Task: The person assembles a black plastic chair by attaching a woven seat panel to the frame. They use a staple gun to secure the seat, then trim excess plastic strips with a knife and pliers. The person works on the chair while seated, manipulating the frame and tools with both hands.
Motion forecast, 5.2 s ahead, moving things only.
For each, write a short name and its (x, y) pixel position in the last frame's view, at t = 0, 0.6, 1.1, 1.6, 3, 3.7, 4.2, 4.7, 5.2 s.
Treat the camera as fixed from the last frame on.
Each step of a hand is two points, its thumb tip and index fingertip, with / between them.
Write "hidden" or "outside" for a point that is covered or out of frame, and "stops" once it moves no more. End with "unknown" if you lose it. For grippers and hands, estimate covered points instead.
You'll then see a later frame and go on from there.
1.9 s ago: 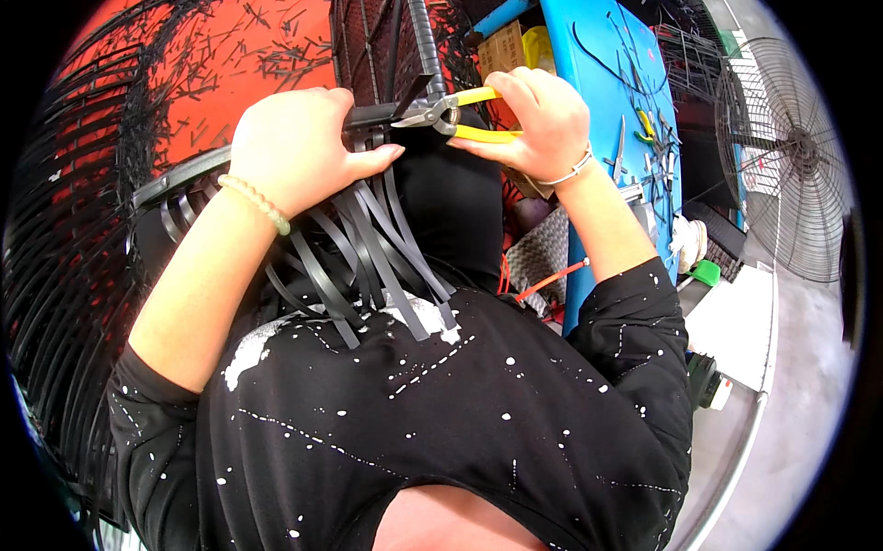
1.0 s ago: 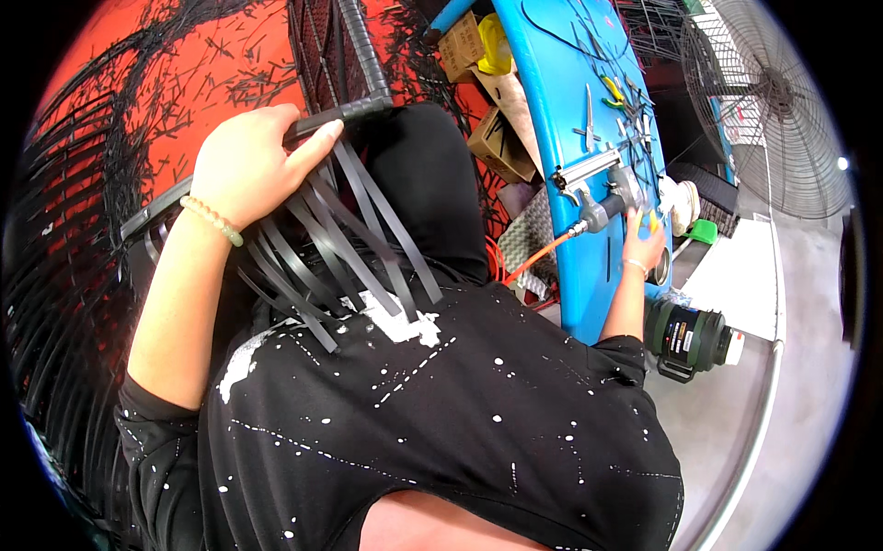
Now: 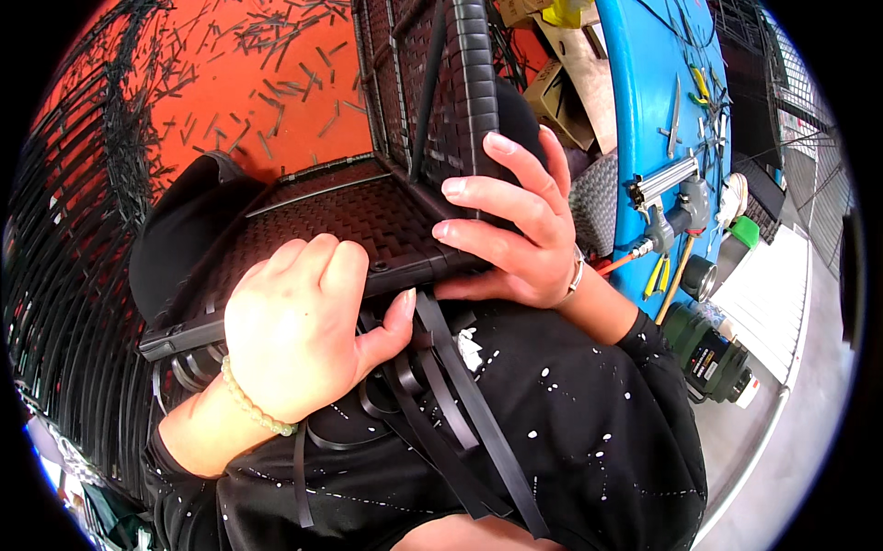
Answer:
black woven chair frame: (393, 193) (404, 206) (408, 175) (431, 73) (413, 167) (420, 159) (411, 139) (424, 158) (403, 209)
black plastic strip: (483, 413) (461, 409) (353, 135) (532, 149) (384, 175) (404, 194) (406, 195) (437, 299) (400, 307)
left hand: (386, 298)/(350, 277) (382, 284)/(347, 262) (363, 275)/(366, 224) (431, 197)/(408, 191) (365, 115)/(373, 113) (380, 172)/(377, 172) (386, 164)/(380, 162) (374, 244)/(396, 209) (363, 272)/(386, 251)
right hand: (442, 290)/(447, 232) (427, 262)/(433, 224) (412, 239)/(424, 203) (403, 245)/(425, 197) (424, 311)/(394, 301) (423, 297)/(392, 292) (405, 261)/(413, 245) (462, 316)/(478, 323) (429, 239)/(401, 196)

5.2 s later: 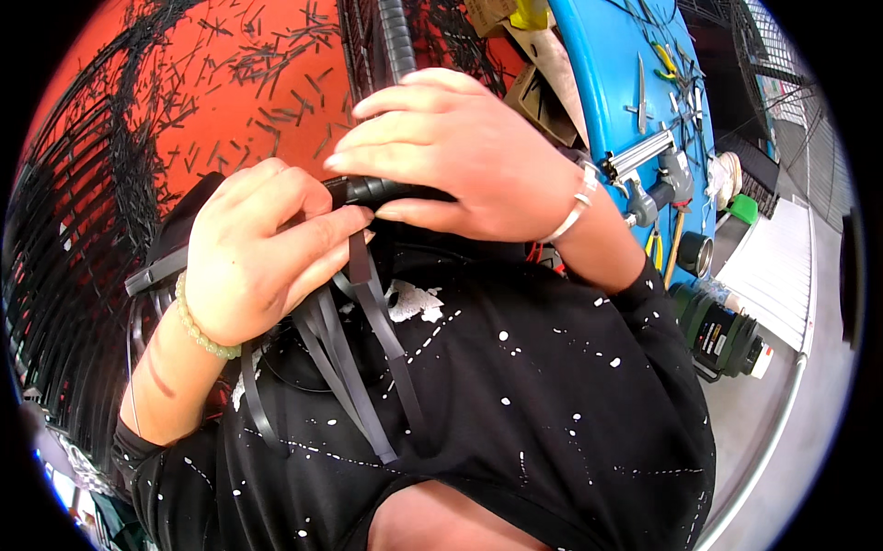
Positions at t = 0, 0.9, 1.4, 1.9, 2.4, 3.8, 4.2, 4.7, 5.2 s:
black woven chair frame: (362, 182) (362, 187) (346, 182) (355, 178) (375, 163) (378, 115) (386, 96) (378, 63) (384, 52)
gray pneumatic staple gun: (654, 176) (654, 176) (654, 176) (654, 176) (654, 176) (665, 179) (683, 150) (498, 242) (466, 239)
black plastic strip: (359, 255) (341, 226) (335, 133) (320, 138) (335, 124) (334, 158) (407, 121) (455, 94) (477, 97)
left hand: (336, 242)/(350, 216) (350, 232)/(341, 247) (343, 128)/(338, 150) (355, 173)/(334, 181) (354, 142)/(329, 179) (379, 138)/(333, 173) (398, 130)/(348, 162) (402, 125)/(373, 149) (413, 119)/(380, 145)
right hand: (387, 205)/(357, 168) (374, 202)/(367, 182) (358, 212)/(361, 176) (356, 204)/(363, 173) (375, 211)/(397, 167) (682, 171)/(670, 167) (682, 162)/(675, 143) (592, 282)/(561, 259) (587, 262)/(559, 238)

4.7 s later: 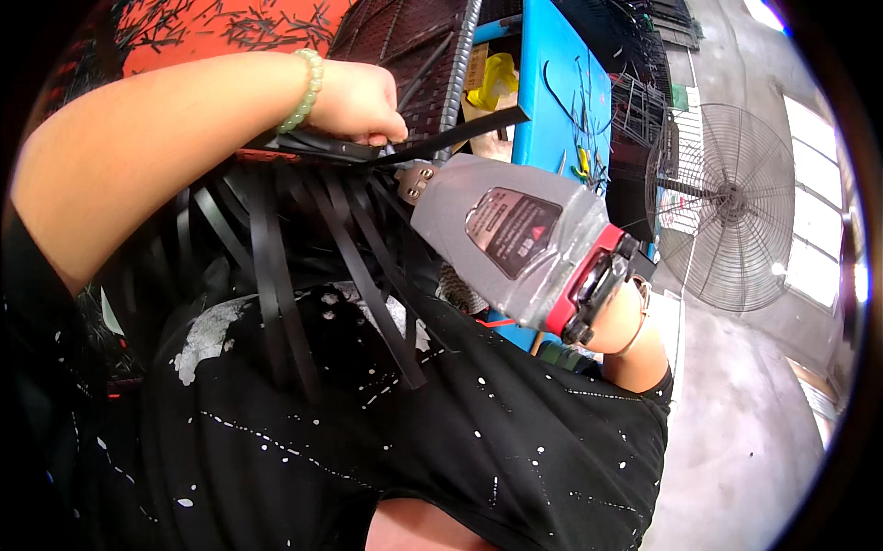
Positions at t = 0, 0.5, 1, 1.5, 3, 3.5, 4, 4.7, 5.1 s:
black woven chair frame: (411, 83) (419, 77) (413, 73) (405, 119) (393, 136) (399, 141) (385, 140) (394, 157) (395, 143)
yellow-handled cutting pliers: (537, 311) (537, 311) (537, 311) (537, 311) (537, 311) (539, 310) (542, 309) (543, 206) (449, 187)
gray pneumatic staple gun: (510, 241) (504, 228) (495, 232) (602, 218) (562, 253) (571, 252) stops
black plastic strip: (455, 135) (469, 144) (440, 122) (380, 108) (328, 121) (310, 169) (301, 112) (376, 132) (389, 132)
left hand: (401, 141)/(363, 150) (408, 140)/(370, 150) (412, 137)/(361, 137) (350, 178)/(330, 155) (303, 195)/(316, 165) (298, 196)/(335, 174) (305, 192)/(300, 162) (336, 222)/(327, 169) (337, 215)/(331, 168)
right hand: (529, 302)/(515, 278) (524, 288)/(511, 263) (508, 283)/(497, 239) (571, 233)/(568, 216) (548, 255)/(537, 275) (557, 181)/(569, 187) (533, 294)/(546, 308) (503, 217)/(539, 188) (422, 220)/(465, 163)

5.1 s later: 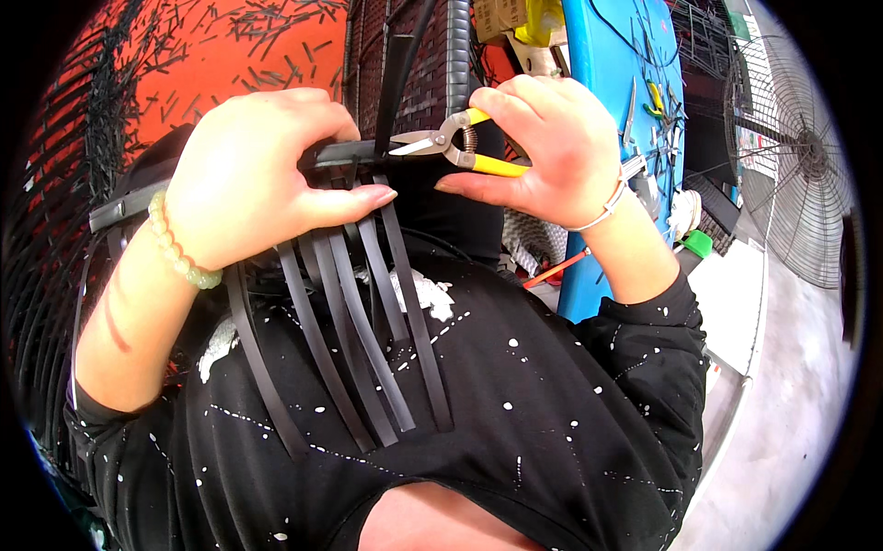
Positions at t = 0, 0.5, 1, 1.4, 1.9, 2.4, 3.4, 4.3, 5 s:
black woven chair frame: (400, 103) (408, 106) (406, 99) (418, 117) (461, 151) outside (346, 150) (390, 126) (400, 135)
yellow-handled cutting pliers: (462, 142) (454, 151) (471, 129) (666, 185) (655, 204) (619, 256) stops
black plastic strip: (417, 310) (417, 310) (417, 310) (396, 308) (473, 76) (584, 78) (360, 49) (329, 127) (335, 133)
left hand: (352, 190)/(336, 144) (353, 189)/(336, 140) (350, 181)/(334, 138) (322, 200)/(372, 155) (405, 110)/(394, 138) (411, 1)/(371, 66) (331, 34)/(335, 3) (288, 68)/(349, 28) (324, 81)/(325, 81)
right hand: (452, 179)/(486, 109) (436, 186)/(492, 136) (449, 155)/(502, 123) (638, 173)/(664, 170) (632, 179)/(656, 177) (344, 86)/(357, 82) (357, 168)/(358, 142) (375, 239)/(362, 213) (362, 263)/(348, 232)

